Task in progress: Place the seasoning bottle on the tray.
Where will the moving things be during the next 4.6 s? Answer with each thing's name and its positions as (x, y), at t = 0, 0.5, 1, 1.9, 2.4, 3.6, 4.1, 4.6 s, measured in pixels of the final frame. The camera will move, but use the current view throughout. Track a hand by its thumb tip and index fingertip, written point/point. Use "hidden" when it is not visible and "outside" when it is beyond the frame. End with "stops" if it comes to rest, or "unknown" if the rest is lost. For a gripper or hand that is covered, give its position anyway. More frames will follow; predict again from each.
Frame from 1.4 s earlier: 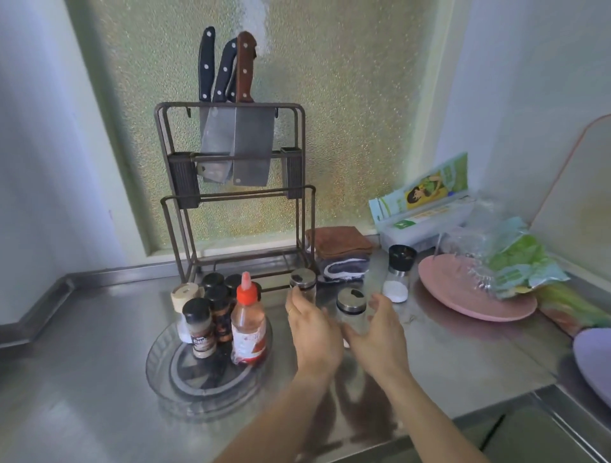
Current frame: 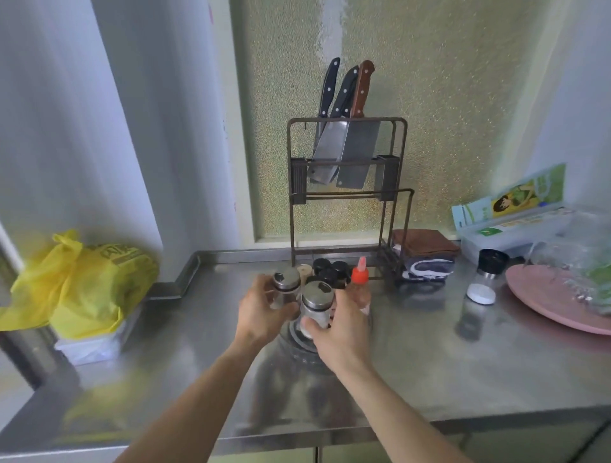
steel-lidded clear glass shaker: (285, 288) (284, 296) (286, 298) (290, 302) stops
steel-lidded shaker with white seasoning: (317, 307) (300, 319) (300, 321) stops
black-topped salt grinder: (487, 277) (487, 277) (487, 277) (497, 278) (388, 312) (343, 315) stops
round clear spice tray: (323, 336) (323, 336) (323, 336) (323, 336) (323, 336) (321, 336) (324, 338) (278, 334)
left hand: (295, 309)/(279, 285) (292, 319)/(289, 293) (316, 281)/(323, 260) (487, 299)/(489, 271) (366, 352)/(372, 301) (273, 321)/(281, 316) (285, 345)/(292, 315) (238, 345)/(251, 314)
right hand: (305, 318)/(321, 301) (288, 328)/(309, 310) (361, 325)/(371, 312) (494, 297)/(497, 284) (380, 338)/(389, 313) (366, 335)/(365, 316) (365, 313)/(359, 309) (321, 308)/(312, 309)

